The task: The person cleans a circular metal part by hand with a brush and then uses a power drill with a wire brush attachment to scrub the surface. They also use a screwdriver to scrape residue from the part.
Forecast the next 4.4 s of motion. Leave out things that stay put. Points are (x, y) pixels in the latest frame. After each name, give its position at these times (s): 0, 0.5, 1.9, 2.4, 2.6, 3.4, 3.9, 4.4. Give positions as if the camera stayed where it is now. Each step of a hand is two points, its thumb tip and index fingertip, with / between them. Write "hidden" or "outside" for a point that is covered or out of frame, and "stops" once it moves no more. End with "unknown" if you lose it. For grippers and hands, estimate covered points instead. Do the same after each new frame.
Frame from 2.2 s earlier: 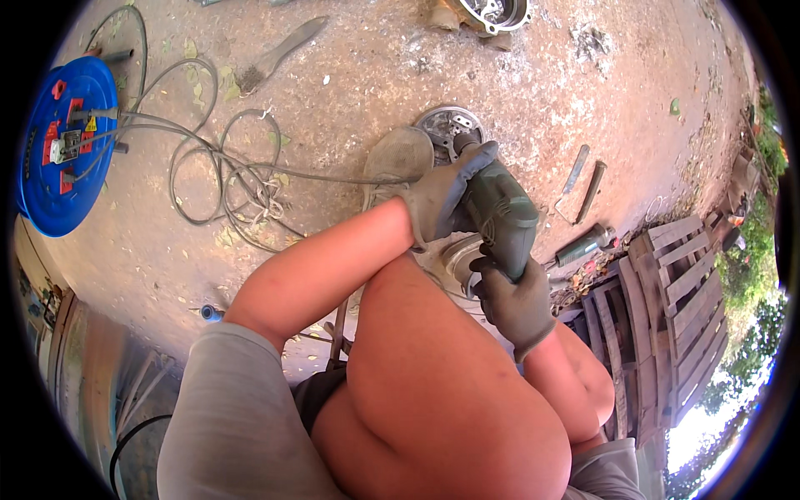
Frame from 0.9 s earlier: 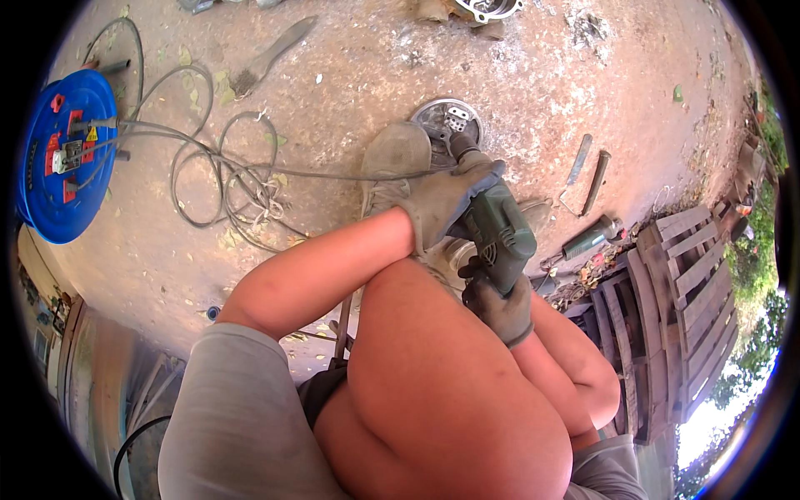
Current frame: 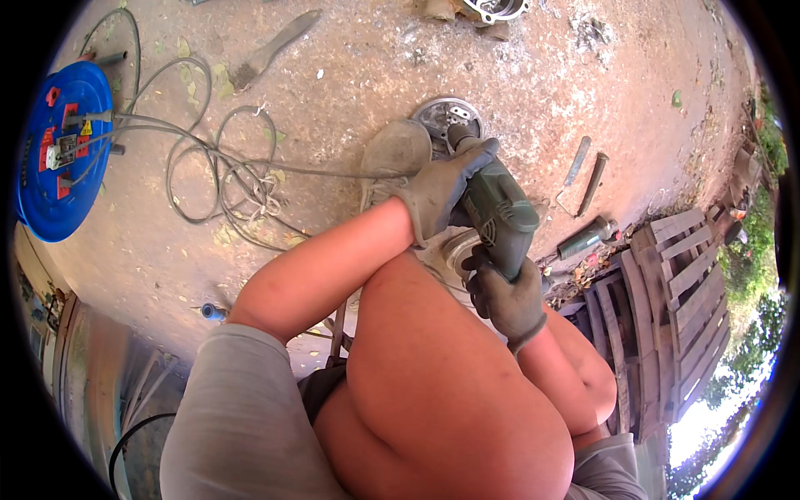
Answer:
green power drill: (498, 205) (525, 205) (520, 197) (527, 211) (575, 229) (604, 238) (602, 241) (606, 235)
round dark metal plate with holes: (445, 127) (445, 127) (445, 127) (445, 127) (445, 127) (430, 124) (451, 149) (550, 90)
left hand: (492, 144)/(499, 168) (513, 141)/(521, 170) (498, 132)/(520, 163) (513, 144)/(532, 187) (550, 195)/(524, 208) (415, 97)/(410, 85) (453, 146)/(440, 137) (534, 79)/(546, 68)
right hand: (483, 266)/(474, 263) (516, 262)/(506, 251) (507, 256)/(498, 251) (517, 275)/(510, 263) (579, 292)/(566, 276) (595, 276)/(578, 255) (593, 277)/(573, 254) (599, 267)/(581, 246)

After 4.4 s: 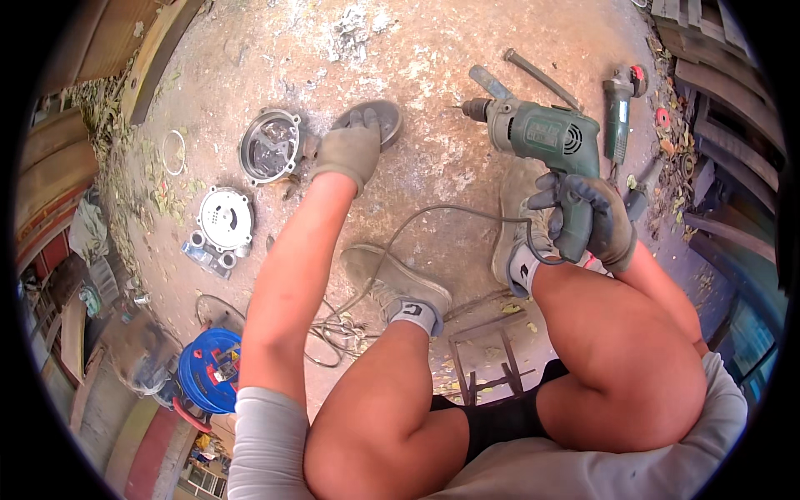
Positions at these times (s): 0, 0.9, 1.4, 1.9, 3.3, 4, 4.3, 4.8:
green power drill: (550, 135) (562, 141) (541, 168) (536, 175) (554, 173) (495, 157) (486, 164) (486, 164)
round dark metal plate with holes: (368, 127) (356, 171) (348, 281) (336, 317) (356, 281) (354, 251) (350, 238) (364, 263)
long thin screwdriver: hidden hidden hidden (557, 129) (557, 129) (557, 129) (557, 129) (568, 141)
left hand: (359, 135)/(360, 113) (335, 171)/(344, 150) (357, 306)/(308, 217) (351, 351)/(292, 243) (329, 291)/(309, 239) (329, 259)/(316, 221) (320, 249)/(308, 215) (333, 273)/(318, 233)
right hand: (576, 175)/(546, 174) (596, 184)/(562, 187) (591, 187)/(559, 195) (583, 190)/(552, 199) (590, 193)/(561, 199) (521, 159)/(499, 177) (536, 141)/(539, 167) (573, 133)/(574, 141)

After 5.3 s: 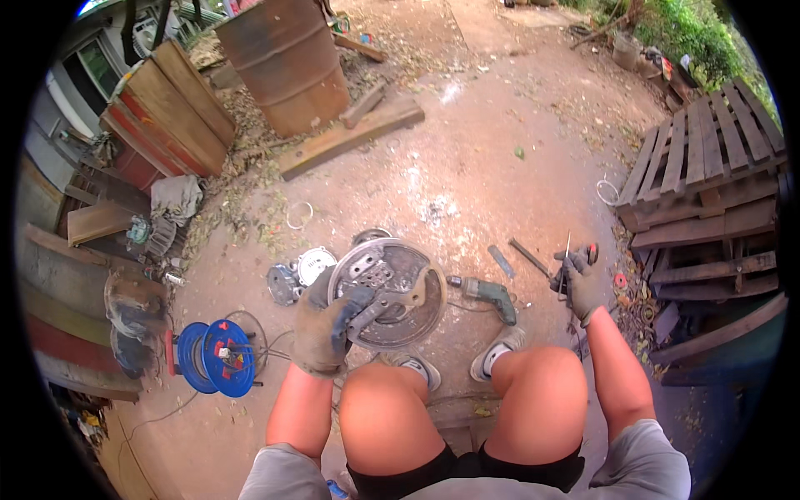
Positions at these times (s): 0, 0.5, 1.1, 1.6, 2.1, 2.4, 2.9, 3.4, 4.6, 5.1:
round dark metal plate with holes: (389, 294) (392, 295) (397, 309) (347, 314) (361, 314) (369, 312) (382, 304) (410, 306) (375, 277) (426, 341)
long thin screwdriver: (564, 264) (455, 226) (459, 276) (392, 319) (415, 326) (422, 319) (428, 313) hidden (445, 299) (469, 276)
left hand: (359, 292)/(358, 264) (329, 262)/(341, 249) (375, 304)/(362, 277) (327, 304)/(323, 287) (362, 309)/(343, 291) (371, 305)/(352, 287) (385, 295)/(373, 278) (411, 300)/(401, 280) (369, 255)/(355, 246) (389, 322)/(397, 304)
right hand: (563, 265)/(554, 262) (441, 255)/(426, 243) (463, 293)/(461, 263) (432, 339)/(412, 313) (435, 339)/(418, 318) (431, 327)/(418, 312) (437, 329)/(423, 312) (432, 319)/(429, 321) (462, 309)/(464, 304) (486, 317)/(479, 290)

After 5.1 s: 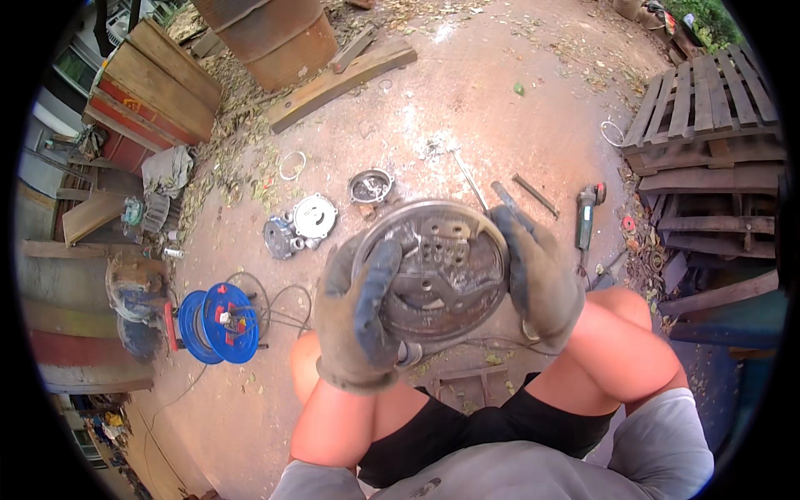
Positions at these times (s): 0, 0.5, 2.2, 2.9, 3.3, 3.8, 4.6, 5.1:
round dark metal plate with holes: (431, 271) (448, 284) (388, 254) (386, 252) (383, 240) (397, 247) (430, 251) (380, 233)
long thin screwdriver: (478, 194) (497, 190) (442, 255) (457, 233) (451, 250) (453, 258) (481, 214) (499, 185)
left hand: (386, 247)/(396, 228) (391, 276)/(396, 238) (396, 265)/(366, 236) (387, 248)/(373, 228) (395, 254)/(372, 229) (410, 260)/(387, 230) (425, 241)/(413, 225) (373, 216)/(361, 213)
right hand: (499, 245)/(490, 212) (499, 258)/(496, 226) (461, 266)/(449, 262) (484, 250)/(477, 239) (488, 257)/(478, 278) (469, 268)/(462, 281) (456, 245)/(462, 249) (543, 207)/(536, 209)

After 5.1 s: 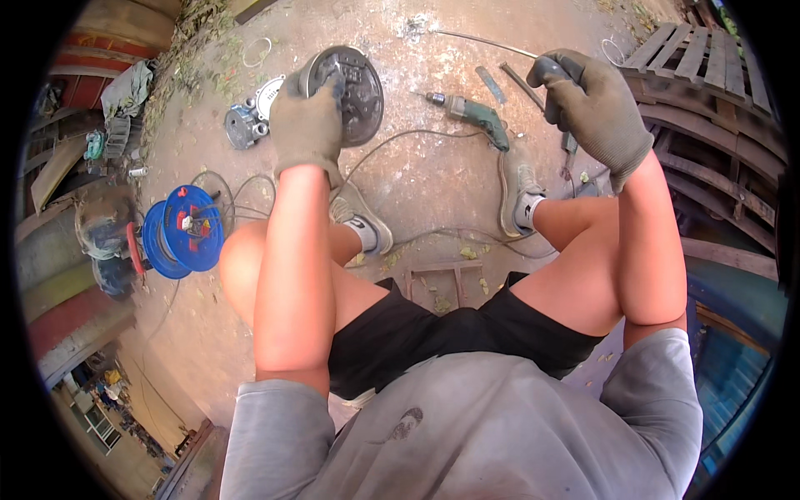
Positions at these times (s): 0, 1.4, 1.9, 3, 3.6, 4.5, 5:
round dark metal plate with holes: (345, 96) (439, 144) (446, 160) (329, 138) (335, 138) (331, 128) (339, 140)
long thin screwdriver: (492, 43) (433, 41) (422, 49) (412, 110) (409, 117) (403, 121) (407, 124)
left hand: (337, 76)/(324, 76) (393, 139)/(394, 108) (441, 171)/(438, 135) (338, 146)/(305, 117) (340, 139)/(322, 120) (340, 133)/(318, 114) (345, 142)/(327, 118)
right hand: (545, 73)/(534, 78) (504, 61)/(473, 61) (501, 74)/(480, 56) (480, 139)/(458, 126) (450, 137)/(435, 133) (444, 154)/(433, 168) (436, 138)/(443, 141)

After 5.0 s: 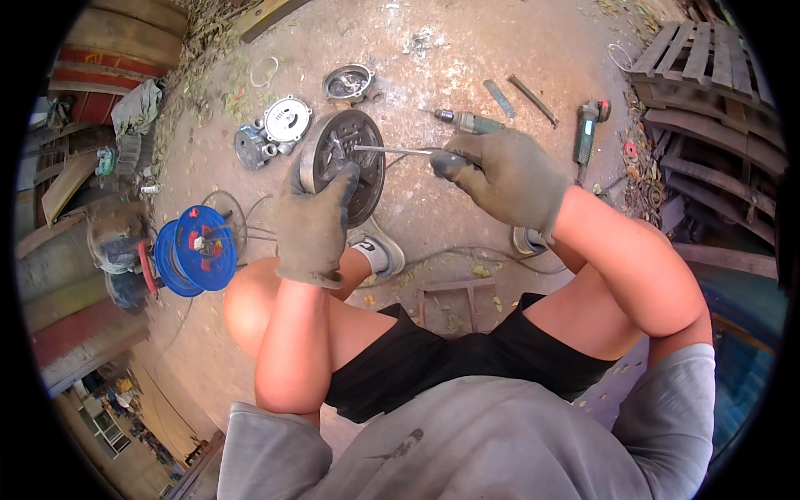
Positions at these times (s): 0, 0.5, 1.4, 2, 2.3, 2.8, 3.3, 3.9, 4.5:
round dark metal plate with holes: (344, 169) (345, 174) (349, 160) (342, 137) (330, 125) (348, 167) (382, 184) (356, 205) (357, 195)
long thin screwdriver: (411, 151) (420, 150) (416, 156) (420, 131) (422, 135) (425, 152) (445, 173) (418, 205) (423, 199)
left hand: (349, 171)/(331, 145) (352, 177)/(333, 147) (365, 176)/(335, 145) (355, 162)/(319, 126) (330, 162)/(298, 114) (268, 106)/(381, 108) (359, 139)/(396, 139) (355, 186)/(376, 150) (344, 179)/(373, 133)
right hand: (441, 167)/(449, 167) (457, 168)/(457, 150) (444, 176)/(464, 192) (452, 138)/(463, 183) (463, 189)/(471, 191) (471, 173)/(466, 160) (481, 187)/(461, 197) (454, 227)/(435, 203) (453, 216)/(422, 199)

